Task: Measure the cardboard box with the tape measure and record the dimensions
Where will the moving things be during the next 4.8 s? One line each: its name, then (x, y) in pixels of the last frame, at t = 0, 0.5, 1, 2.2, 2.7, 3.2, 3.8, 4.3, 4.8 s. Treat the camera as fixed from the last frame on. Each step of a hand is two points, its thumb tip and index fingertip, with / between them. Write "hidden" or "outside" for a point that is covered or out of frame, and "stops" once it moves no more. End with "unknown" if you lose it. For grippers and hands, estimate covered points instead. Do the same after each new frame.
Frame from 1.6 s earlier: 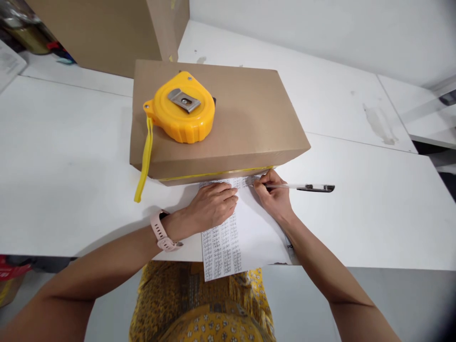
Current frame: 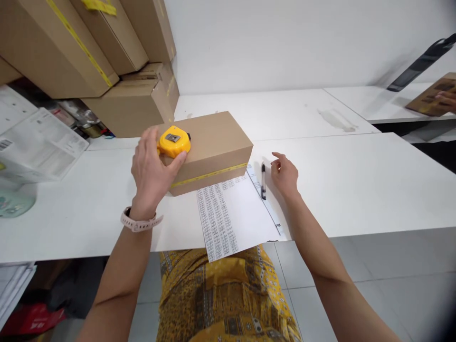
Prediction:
yellow tape measure: (174, 142) (185, 141) (222, 163) (132, 142) (126, 150) (129, 166) (133, 191) (186, 225) (202, 226)
cardboard box with yellow tape stripe: (204, 152) (204, 152) (204, 152) (204, 152) (204, 152) (204, 152) (204, 152) (198, 153) (180, 163)
left hand: (184, 154)/(163, 131) (198, 150)/(181, 134) (239, 172)/(228, 165) (125, 134)/(134, 138) (116, 143)/(128, 145) unknown
right hand: (277, 164)/(271, 155) (282, 159)/(276, 152) (251, 138)/(234, 151) (233, 125)/(238, 130) (231, 126)/(237, 132) (228, 123)/(236, 130) (224, 113)/(230, 120) (231, 132)/(228, 132) (188, 191)/(210, 209)

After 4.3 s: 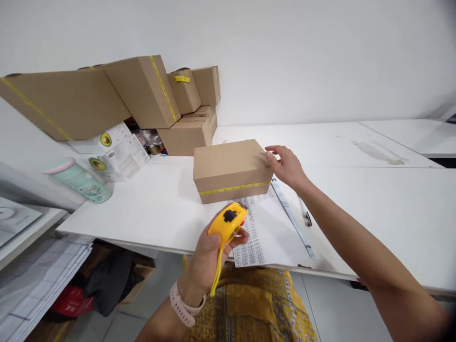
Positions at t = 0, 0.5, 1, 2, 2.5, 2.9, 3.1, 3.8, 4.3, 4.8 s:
yellow tape measure: (228, 222) (241, 225) (244, 267) (223, 212) (230, 217) (227, 208) (225, 205) (222, 210) (167, 197) (171, 170)
cardboard box with yellow tape stripe: (233, 171) (223, 175) (223, 175) (223, 175) (223, 175) (223, 175) (223, 175) (223, 175) (223, 175) (225, 168)
left hand: (222, 234)/(230, 212) (245, 244)/(239, 207) (250, 289)/(248, 244) (220, 202)/(233, 206) (230, 207)/(238, 210) (230, 198)/(236, 203) (226, 192)/(233, 198) (224, 198)/(233, 205) (174, 199)/(166, 188) (171, 167)/(173, 162)
right hand: (265, 156)/(262, 156) (240, 190)/(249, 211) (243, 120)/(252, 136) (232, 141)/(238, 151) (230, 138)/(235, 150) (229, 135)/(238, 149) (230, 136)/(239, 149) (229, 145)/(238, 150) (273, 158)/(267, 159) (253, 141)/(255, 147)

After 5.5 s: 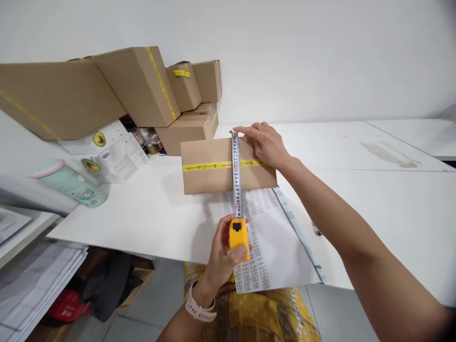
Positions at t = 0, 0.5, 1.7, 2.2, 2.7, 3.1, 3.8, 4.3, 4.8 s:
yellow tape measure: (239, 238) (244, 234) (253, 270) (269, 289) (238, 228) (231, 220) stops
black and white pen: (315, 226) (315, 226) (315, 226) (315, 226) (312, 212) (335, 204) (300, 203) stops
cardboard box with yellow tape stripe: (228, 165) (227, 162) (218, 171) stops
left hand: (246, 244)/(237, 219) (254, 243)/(240, 217) (262, 295)/(248, 246) (277, 322)/(253, 249) (239, 239)/(239, 214) (265, 243)/(266, 221) (292, 265)/(288, 231) stops
right hand: (250, 138)/(234, 131) (247, 138)/(233, 134) (276, 161)/(260, 152) (291, 241)/(288, 223) (302, 202)/(310, 201) (324, 196)/(312, 190) (274, 208)/(275, 210) (272, 205)/(280, 211) (271, 206)/(278, 211)

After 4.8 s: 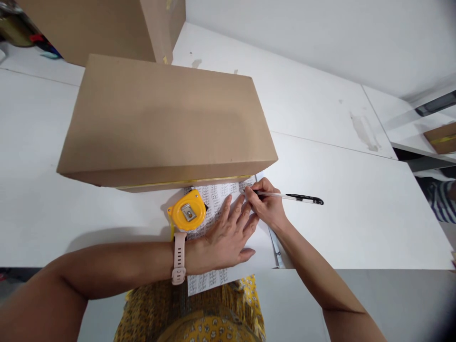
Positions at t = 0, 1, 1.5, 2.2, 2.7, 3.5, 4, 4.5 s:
right hand: (245, 188)/(252, 195) (247, 186)/(254, 194) (248, 186)/(256, 194) (248, 186)/(257, 194) (250, 185)/(257, 193) (250, 186)/(258, 193) (252, 185)/(259, 192) (256, 183)/(262, 190)

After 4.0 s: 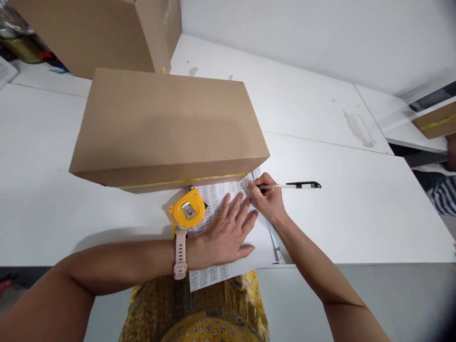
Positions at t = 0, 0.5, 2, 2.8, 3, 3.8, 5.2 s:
yellow tape measure: (188, 209) (188, 209) (194, 283) outside (12, 105) (59, 309) (97, 249)
black and white pen: (285, 186) (287, 187) (289, 215) stops
cardboard box with yellow tape stripe: (170, 130) (170, 130) (170, 130) (170, 130) (170, 130) (170, 130) (184, 154)
left hand: (253, 247)/(254, 212) (253, 247)/(255, 212) (194, 308)/(196, 241) outside/(17, 94) outside/(41, 93) outside/(125, 225) (94, 258)/(93, 212)
right hand: (249, 184)/(257, 190) (253, 181)/(260, 188) (266, 263)/(260, 255) (248, 108)/(254, 118) (243, 105)/(241, 119) unknown

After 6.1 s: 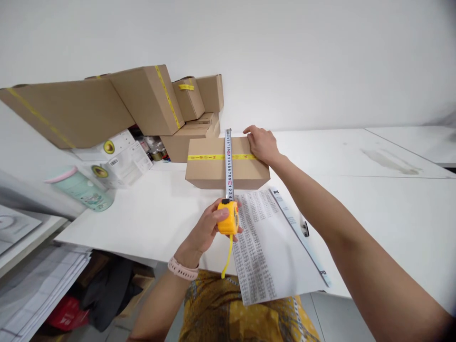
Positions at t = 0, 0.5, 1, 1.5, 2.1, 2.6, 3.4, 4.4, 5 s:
yellow tape measure: (228, 217) (226, 231) (232, 232) (238, 263) (264, 295) (254, 248) (231, 225) stops
black and white pen: (304, 224) (304, 224) (304, 224) (304, 224) (304, 224) (304, 224) (314, 193) (303, 198) (302, 199)
cardboard box with yellow tape stripe: (228, 162) (228, 163) (228, 164) (220, 177) stops
left hand: (233, 210)/(235, 207) (230, 224)/(233, 218) (236, 228)/(236, 220) (247, 280)/(242, 243) (269, 327)/(264, 269) (259, 261)/(249, 219) (295, 255)/(288, 230) (297, 251)/(289, 228) (297, 251)/(288, 227)
right hand: (251, 135)/(244, 135) (242, 138)/(231, 135) (243, 138)/(231, 136) (236, 161)/(238, 152) (318, 186)/(307, 194) (295, 210)/(305, 223) (300, 190)/(294, 202) (278, 205)/(286, 213) (278, 207)/(286, 213)

